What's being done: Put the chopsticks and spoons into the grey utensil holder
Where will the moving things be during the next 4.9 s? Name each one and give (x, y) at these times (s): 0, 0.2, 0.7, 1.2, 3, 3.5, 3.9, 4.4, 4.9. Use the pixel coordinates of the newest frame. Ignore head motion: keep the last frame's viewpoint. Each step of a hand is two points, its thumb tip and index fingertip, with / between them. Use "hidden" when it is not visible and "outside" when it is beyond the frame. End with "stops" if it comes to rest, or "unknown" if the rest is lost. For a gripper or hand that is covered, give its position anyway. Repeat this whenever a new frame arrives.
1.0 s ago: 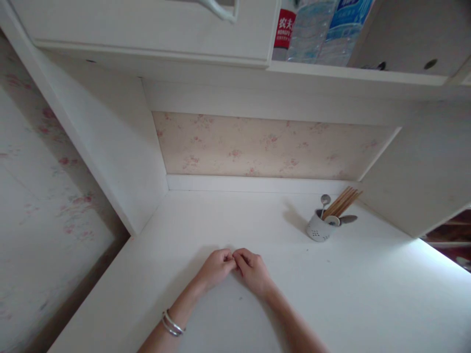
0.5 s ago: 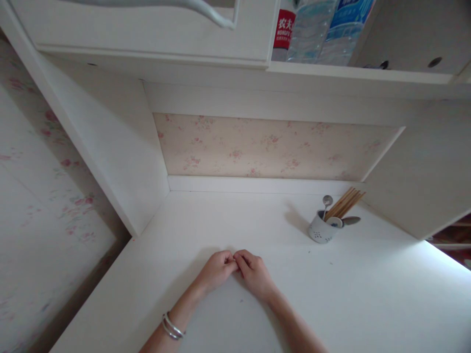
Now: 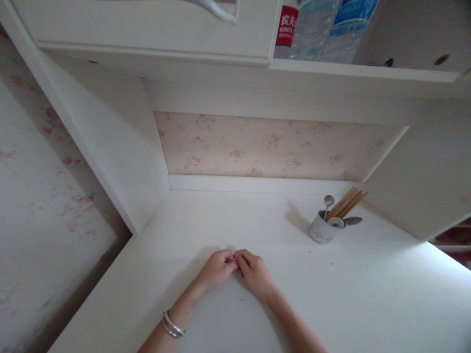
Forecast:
grey perforated utensil holder: (324, 228) (324, 228) (324, 228) (324, 228) hidden (287, 229) (244, 264) (237, 277) (238, 281)
white ceramic spoon: (336, 223) (336, 223) (336, 223) (336, 223) hidden (296, 218) (246, 238) (232, 244) (227, 249)
long round metal spoon: (328, 205) (328, 205) (328, 205) (328, 205) hidden (280, 201) (222, 229) (209, 242) hidden
oval metal spoon: (352, 221) (352, 221) (352, 221) (352, 221) hidden (304, 210) (242, 225) (222, 238) (218, 239)
left hand: (236, 262)/(234, 268) (236, 262)/(234, 268) (236, 262)/(234, 268) (236, 263)/(233, 268) (242, 257)/(232, 265) (233, 243)/(231, 247) (214, 229)/(230, 229) (200, 228)/(215, 222) (196, 228)/(206, 224)

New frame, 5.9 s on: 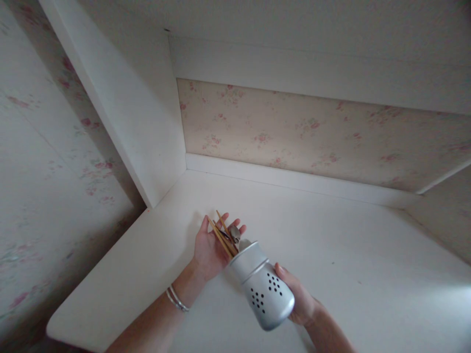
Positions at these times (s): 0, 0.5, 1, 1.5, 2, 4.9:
white ceramic spoon: (244, 244) (236, 245) (237, 244) (237, 241) (228, 237) (207, 186)
oval metal spoon: (235, 233) (226, 228) (226, 229) (226, 231) (225, 224) hidden
right hand: (273, 264)/(252, 277) (274, 262)/(252, 275) (273, 264)/(250, 276) (272, 265)/(248, 278) (271, 264)/(247, 277) (268, 282)/(242, 279)

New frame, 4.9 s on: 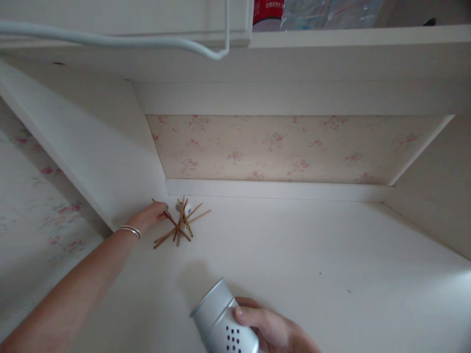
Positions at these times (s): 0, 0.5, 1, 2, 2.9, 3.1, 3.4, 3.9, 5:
grey perforated utensil holder: (224, 322) (225, 323) (245, 256) (217, 201) stops
right hand: (240, 315)/(217, 315) (239, 313)/(218, 308) (248, 261)/(248, 246) (212, 213)/(230, 199) (237, 268)/(236, 288) (236, 269)/(235, 290) (233, 272)/(234, 291) (232, 275)/(233, 292) (230, 276)/(232, 294)

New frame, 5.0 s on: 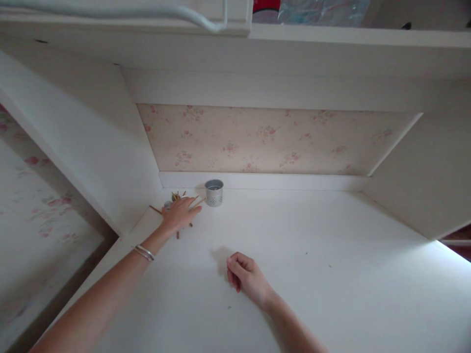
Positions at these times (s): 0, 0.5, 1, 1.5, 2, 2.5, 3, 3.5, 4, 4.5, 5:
grey perforated utensil holder: (214, 192) (214, 192) (214, 192) (214, 192) (212, 191) (232, 206) (255, 244) (251, 246) stops
wooden chopstick: hidden hidden hidden hidden hidden hidden hidden (164, 286) (163, 283) (162, 266) (243, 207)
wooden chopstick: hidden hidden hidden (171, 305) (173, 297) (175, 289) stops
right hand: (228, 257)/(230, 273) (225, 259)/(228, 271) (224, 262)/(227, 271) (224, 236)/(225, 244) (211, 198)/(214, 191) (237, 208)/(237, 206) (262, 255)/(260, 249) (271, 257)/(268, 240) (284, 244)/(278, 237) (280, 245)/(273, 240) (258, 267)/(267, 237)

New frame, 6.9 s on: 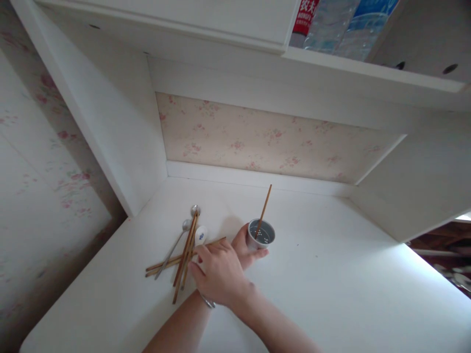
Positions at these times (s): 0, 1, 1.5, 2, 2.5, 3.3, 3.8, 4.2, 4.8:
wooden chopstick: (185, 254) (186, 253) (183, 265) (271, 207) (277, 210) (267, 214) stops
right hand: (194, 261)/(197, 258) (186, 252)/(187, 245) (187, 246)/(183, 239) (262, 219)/(271, 204) (275, 213)/(272, 214) (268, 219)/(263, 219) (258, 250)/(264, 222) (255, 248)/(261, 226) (254, 250)/(262, 226)

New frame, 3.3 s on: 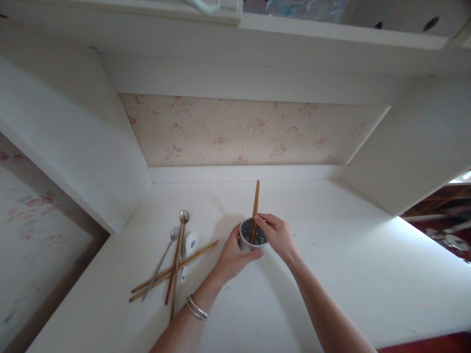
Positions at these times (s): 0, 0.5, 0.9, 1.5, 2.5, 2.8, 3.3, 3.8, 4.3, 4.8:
wooden chopstick: (255, 210) (256, 211) (255, 211) (255, 211) (249, 217) stops
wooden chopstick: (174, 263) (174, 263) (174, 263) (179, 263) (244, 201) (250, 212) (252, 215) (256, 215) (253, 215) (243, 217)
left hand: (263, 253)/(251, 224) (266, 254)/(255, 225) (215, 251)/(213, 245) (186, 248)/(177, 259) (239, 205)/(240, 207) (245, 219)/(247, 221) (249, 222)/(248, 220) (251, 215)/(252, 225) (261, 252)/(244, 218) (264, 256)/(245, 223)
right hand: (258, 216)/(254, 217) (250, 252)/(255, 219) (247, 250)/(253, 224) (246, 251)/(253, 224) (244, 261)/(248, 229) (243, 260)/(247, 227) (243, 260)/(247, 225) (243, 259)/(247, 227) (246, 258)/(248, 227) (270, 247)/(276, 220)

